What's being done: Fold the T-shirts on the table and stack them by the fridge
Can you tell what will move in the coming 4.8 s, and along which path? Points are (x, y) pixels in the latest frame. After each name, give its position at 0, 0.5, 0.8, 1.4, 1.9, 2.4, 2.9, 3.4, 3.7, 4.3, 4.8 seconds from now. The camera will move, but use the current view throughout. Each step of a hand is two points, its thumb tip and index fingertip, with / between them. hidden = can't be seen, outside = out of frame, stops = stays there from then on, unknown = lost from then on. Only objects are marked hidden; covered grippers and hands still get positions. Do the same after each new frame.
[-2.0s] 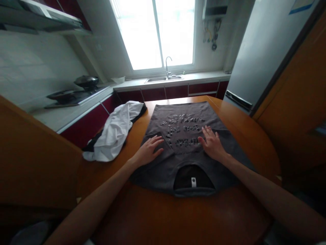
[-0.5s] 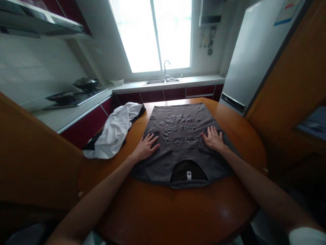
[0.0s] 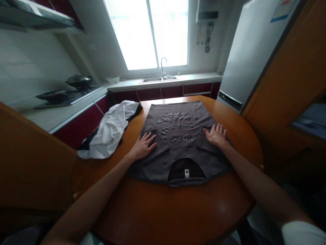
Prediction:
right hand: (204, 129)/(215, 126) (202, 131)/(210, 126) (199, 132)/(206, 127) (199, 132)/(206, 127) (204, 129)/(216, 126) (201, 131)/(207, 126) (198, 134)/(204, 128) (199, 133)/(203, 127) (198, 131)/(197, 133) (206, 161)/(209, 161) (213, 164)/(210, 163)

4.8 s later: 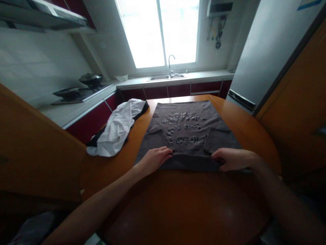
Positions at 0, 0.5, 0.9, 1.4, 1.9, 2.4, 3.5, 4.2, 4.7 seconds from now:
dark gray T-shirt: (187, 133) (186, 134) (186, 133) (186, 133) (186, 139) (188, 149) (186, 133) stops
left hand: (172, 156)/(173, 155) (156, 167)/(164, 155) (142, 174)/(149, 159) (134, 167)/(140, 164) (127, 180)/(137, 179) (125, 185)/(125, 185) (147, 134)/(146, 136) (148, 130)/(146, 131) (163, 127)/(164, 123)
right hand: (223, 171)/(219, 169) (219, 161)/(214, 158) (240, 174)/(230, 158) (252, 165)/(248, 163) (258, 177)/(253, 175) (264, 159)/(259, 157) (223, 127)/(225, 129) (224, 123)/(224, 125) (210, 119)/(209, 120)

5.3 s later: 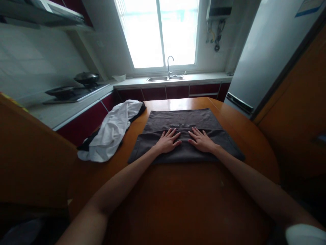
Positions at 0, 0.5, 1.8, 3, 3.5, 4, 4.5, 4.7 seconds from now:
left hand: (182, 142)/(180, 133) (175, 134)/(175, 128) (142, 130)/(143, 128) (176, 161)/(179, 147) (176, 161)/(179, 147) (176, 160)/(179, 147) (157, 140)/(155, 132) (161, 143)/(160, 135)
right hand: (187, 140)/(188, 131) (210, 127)/(211, 123) (222, 126)/(223, 127) (179, 156)/(179, 142) (191, 138)/(193, 127) unknown

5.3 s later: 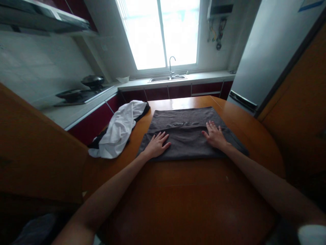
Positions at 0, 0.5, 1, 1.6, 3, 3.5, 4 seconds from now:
dark gray T-shirt: (188, 134) (188, 134) (188, 134) (188, 134) (184, 146) (184, 163) (184, 151)
right hand: (203, 131)/(206, 123) (201, 133)/(203, 127) (204, 132)/(208, 126) (220, 118)/(219, 110) (257, 165)/(252, 163) (282, 155)/(277, 154) (220, 128)/(222, 130)

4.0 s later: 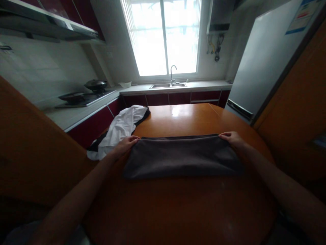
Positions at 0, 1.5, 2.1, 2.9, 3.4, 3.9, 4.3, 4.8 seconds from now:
left hand: (141, 140)/(141, 140) (161, 142)/(160, 134) (184, 148)/(182, 139) stops
right hand: (217, 135)/(219, 137) (214, 131)/(216, 126) (187, 143)/(187, 135) (189, 143)/(191, 135) (191, 142)/(193, 135) (191, 141)/(192, 133) (187, 149)/(186, 141) (187, 152)/(186, 143)

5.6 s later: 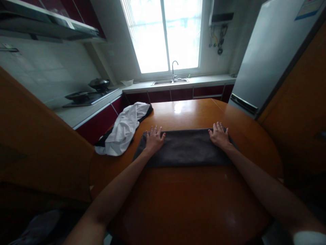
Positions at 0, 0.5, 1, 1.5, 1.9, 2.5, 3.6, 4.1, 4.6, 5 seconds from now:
dark gray T-shirt: (186, 148) (186, 148) (186, 148) (185, 146) (185, 146) (183, 147) (177, 149) (160, 145) (157, 149) (159, 149)
left hand: (165, 134)/(161, 128) (181, 146)/(180, 137) (181, 145)/(179, 137) (180, 145)/(179, 137) (181, 146)/(179, 137) (182, 145)/(183, 135) (182, 138)/(184, 128) (150, 131)/(153, 122) (147, 140)/(148, 133) (145, 141)/(147, 134)
right hand: (210, 129)/(214, 124) (195, 139)/(196, 132) (223, 130)/(226, 132) (221, 133)/(227, 136) (223, 134)/(223, 135) (208, 126)/(209, 123) (197, 136)/(194, 131) (178, 159)/(173, 147) (176, 165)/(166, 158) (177, 164)/(165, 159)

